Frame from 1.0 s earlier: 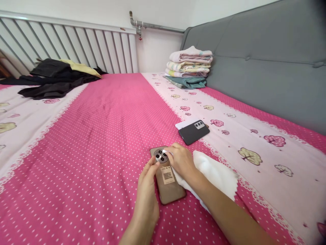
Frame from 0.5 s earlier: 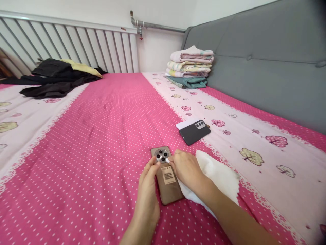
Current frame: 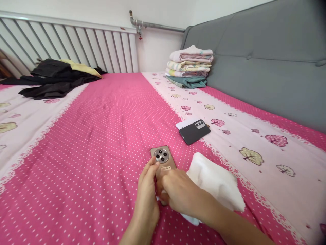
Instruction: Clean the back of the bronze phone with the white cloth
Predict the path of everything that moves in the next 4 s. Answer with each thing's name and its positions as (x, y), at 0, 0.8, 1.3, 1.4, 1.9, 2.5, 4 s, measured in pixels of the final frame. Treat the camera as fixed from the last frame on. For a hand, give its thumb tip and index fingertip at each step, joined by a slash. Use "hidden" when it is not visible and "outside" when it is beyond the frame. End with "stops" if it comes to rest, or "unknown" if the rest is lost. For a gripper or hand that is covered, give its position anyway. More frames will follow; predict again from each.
white cloth: (214, 184) (210, 181) (206, 184) (205, 186) (211, 194) (209, 202) (213, 184)
right hand: (166, 193)/(161, 198) (176, 151)/(174, 150) (175, 161)/(172, 161) (175, 164)/(173, 164) (186, 188)/(183, 186) (179, 178)/(174, 176) (158, 170)/(157, 172)

